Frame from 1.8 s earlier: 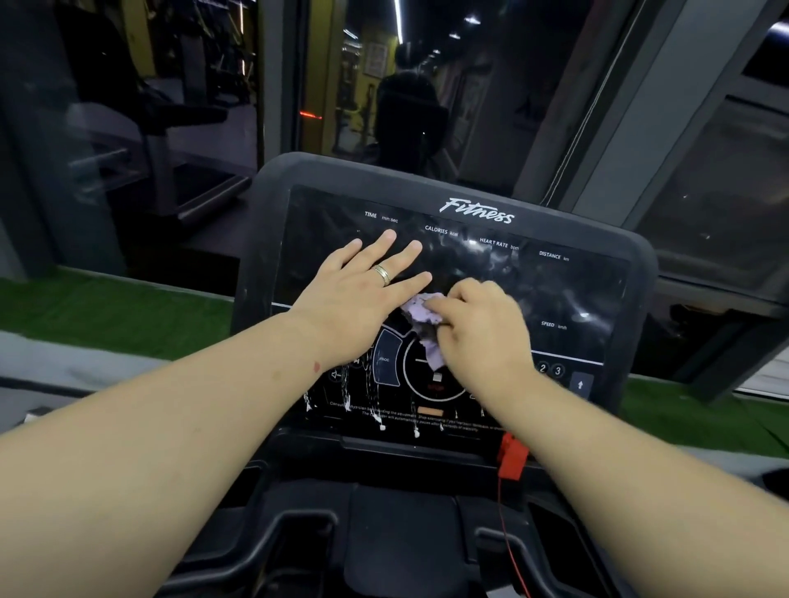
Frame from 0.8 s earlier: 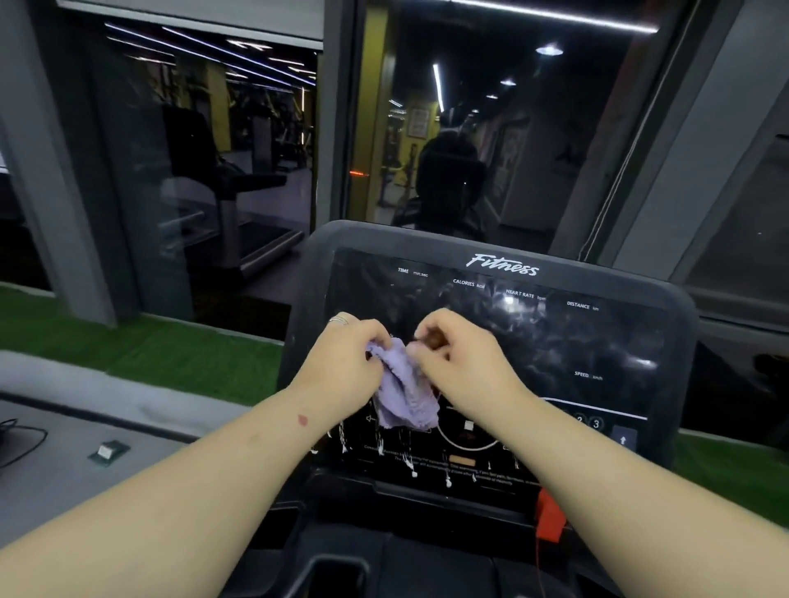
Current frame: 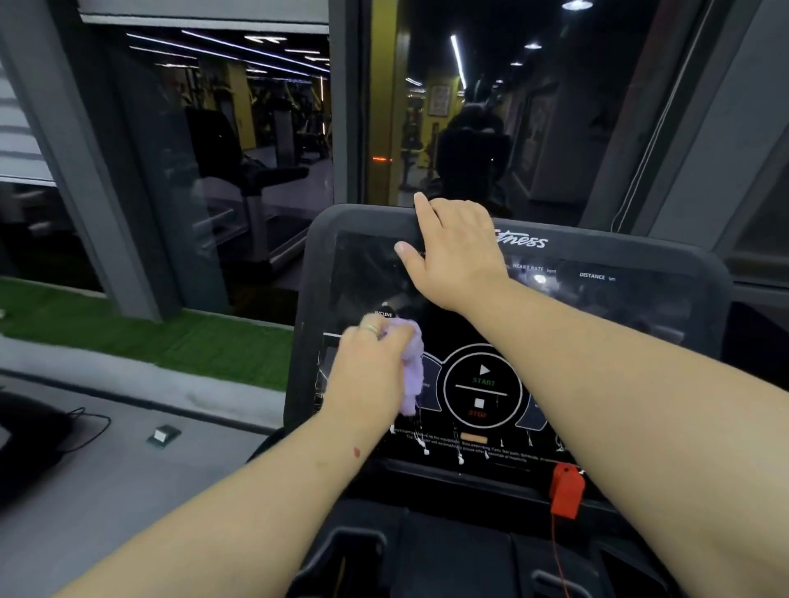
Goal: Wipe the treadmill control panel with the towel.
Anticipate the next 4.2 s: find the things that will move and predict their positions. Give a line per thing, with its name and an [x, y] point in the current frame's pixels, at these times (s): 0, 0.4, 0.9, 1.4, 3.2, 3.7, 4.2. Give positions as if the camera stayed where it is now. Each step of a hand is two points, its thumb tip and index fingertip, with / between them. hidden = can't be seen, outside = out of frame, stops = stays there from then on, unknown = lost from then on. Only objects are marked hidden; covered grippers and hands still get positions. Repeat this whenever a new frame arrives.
small purple towel: [409, 363] [423, 387] [386, 322] [421, 377] hidden [401, 379] [407, 420]
left hand: [399, 360]/[408, 343] [420, 367]/[419, 375] [375, 322]/[385, 313] [415, 363]/[412, 364] unknown

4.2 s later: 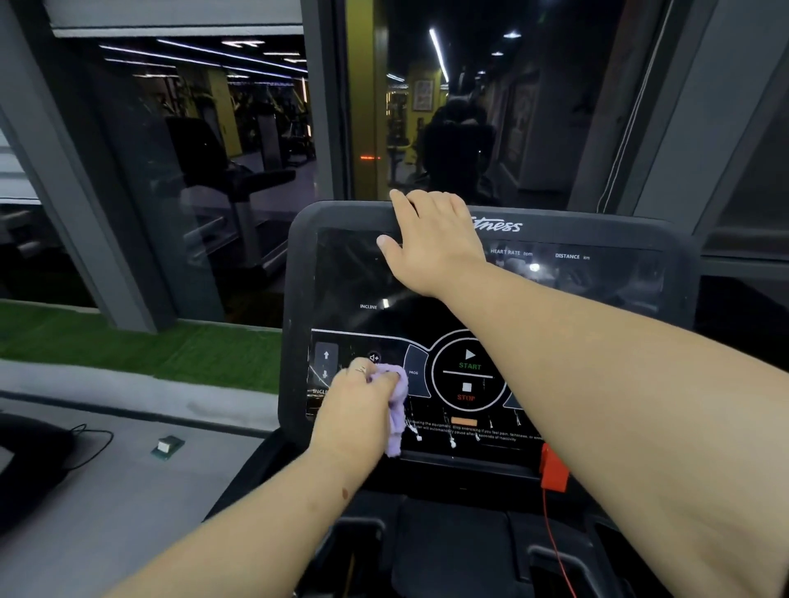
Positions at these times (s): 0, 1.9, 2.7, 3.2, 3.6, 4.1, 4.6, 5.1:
small purple towel: [396, 407] [351, 375] [353, 374] [394, 408] [368, 415] [325, 372] [317, 385] [319, 405]
left hand: [387, 383]/[389, 394] [337, 377]/[354, 372] [331, 369]/[340, 356] [384, 402]/[388, 408] [353, 416]/[349, 418] [304, 368]/[316, 362] [296, 373]/[300, 357] [297, 401]/[306, 378]

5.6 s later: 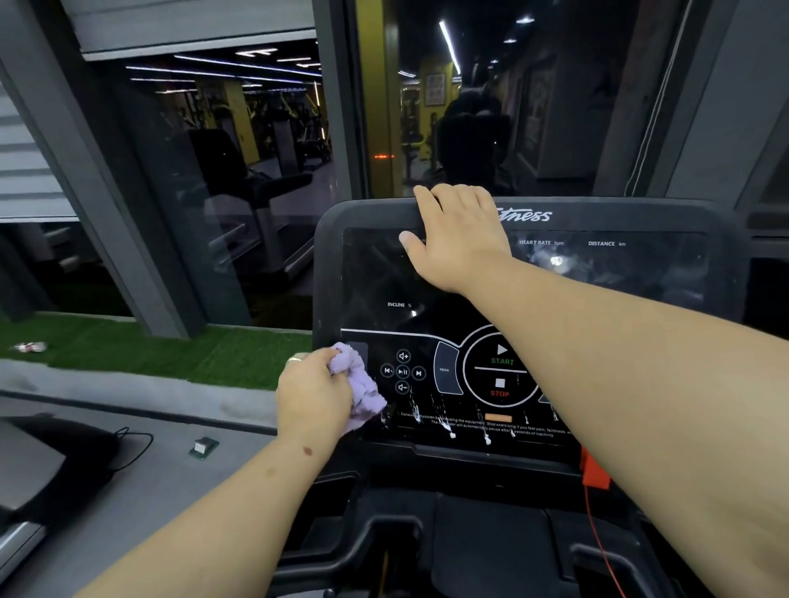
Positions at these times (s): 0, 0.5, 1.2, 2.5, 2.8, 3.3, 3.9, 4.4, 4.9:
small purple towel: [359, 385] [353, 424] [330, 394] [365, 381] [377, 378] [364, 431] [368, 429] [342, 439] [364, 438]
left hand: [327, 370]/[343, 371] [323, 426]/[345, 418] [338, 418]/[331, 389] [329, 396]/[358, 323] [328, 389]/[358, 321] [330, 394]/[359, 322] [328, 395]/[359, 324] [326, 386]/[360, 323] [319, 388]/[358, 323]
right hand: [407, 229]/[426, 191] [407, 231]/[426, 192] [354, 446]/[330, 401] [398, 398]/[390, 383] [411, 381]/[403, 371] [396, 448]/[386, 443] [374, 430]/[372, 423] [350, 447]/[350, 434] [377, 432]/[373, 430]

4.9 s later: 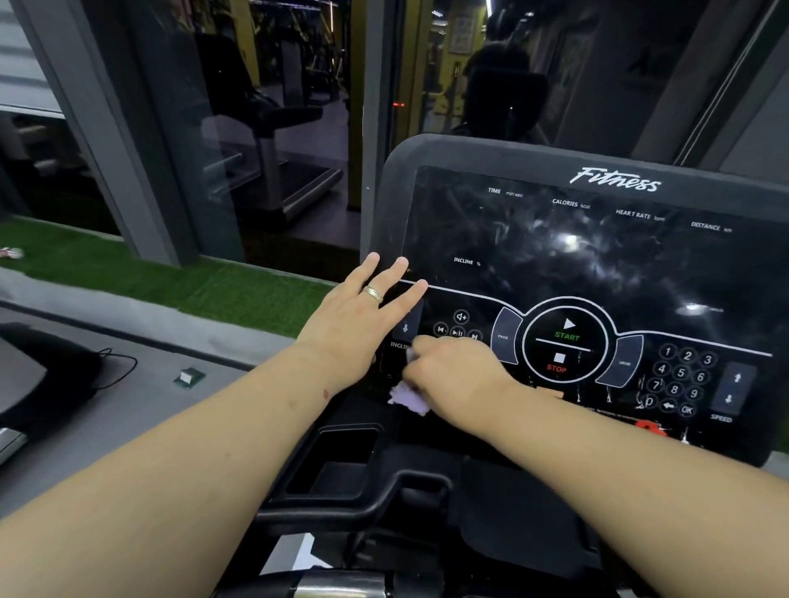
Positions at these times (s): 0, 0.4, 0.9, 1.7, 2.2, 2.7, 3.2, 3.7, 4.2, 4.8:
small purple towel: [408, 396] [416, 396] [445, 395] [415, 330] [427, 321] [463, 312] [476, 295] [464, 352] [465, 398] [480, 389]
left hand: [363, 339]/[420, 276] [364, 344]/[419, 276] [364, 340]/[420, 275] [370, 347]/[404, 269] [376, 348]/[405, 265] [395, 344]/[447, 272] [394, 347]/[448, 276] [412, 357]/[466, 283] [424, 364]/[469, 283] [424, 365]/[468, 284]
right hand: [422, 392]/[418, 389] [436, 390]/[429, 391] [479, 416]/[476, 406] [455, 332]/[456, 326] [455, 318]/[457, 312] [491, 309]/[491, 309] [507, 293]/[506, 298] [497, 356]/[502, 360] [499, 405]/[502, 403] [508, 370]/[505, 376]

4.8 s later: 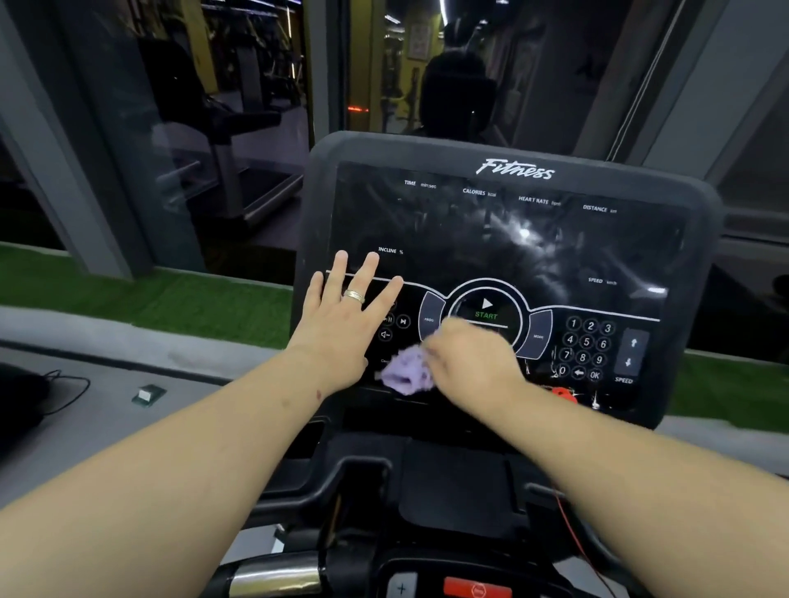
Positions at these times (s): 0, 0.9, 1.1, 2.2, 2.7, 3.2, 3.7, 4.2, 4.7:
small purple towel: [409, 370] [423, 391] [418, 394] [423, 395] [452, 397] [482, 288] [457, 282] [441, 338] [456, 398]
left hand: [360, 352]/[393, 272] [377, 358]/[420, 278] [373, 354]/[421, 279] [376, 360]/[420, 279] [377, 360]/[420, 278] [377, 358]/[420, 277] [379, 360]/[420, 278] [376, 357]/[418, 278] [416, 351]/[465, 277]
right hand: [433, 350]/[432, 356] [446, 392]/[442, 392] [426, 392]/[432, 392] [434, 391]/[435, 397] [465, 390]/[460, 389] [511, 273]/[507, 278] [491, 270]/[487, 278] [473, 326]/[472, 333] [481, 393]/[484, 401]

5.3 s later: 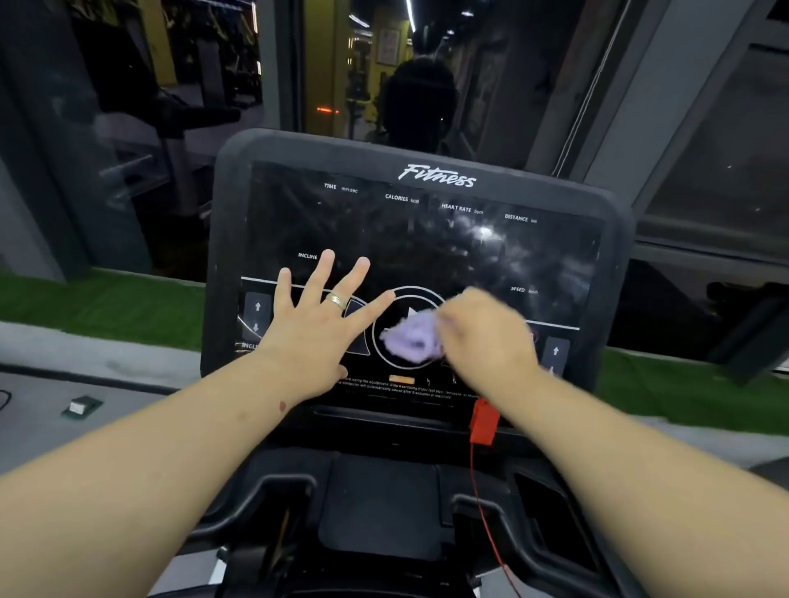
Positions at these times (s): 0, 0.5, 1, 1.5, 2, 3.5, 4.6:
small purple towel: [414, 337] [424, 327] [424, 323] [371, 414] [364, 412] [427, 417] [432, 419]
left hand: [345, 365]/[387, 282] [345, 364]/[387, 282] [343, 364]/[387, 284] [343, 363]/[387, 283] [343, 365]/[386, 284] [379, 381]/[421, 293] [371, 376]/[420, 292]
right hand: [446, 328]/[448, 338] [457, 318]/[455, 324] [460, 320]/[460, 327] [399, 421]/[402, 413] [386, 425]/[388, 416] [458, 421]/[461, 421] [456, 435]/[456, 426]

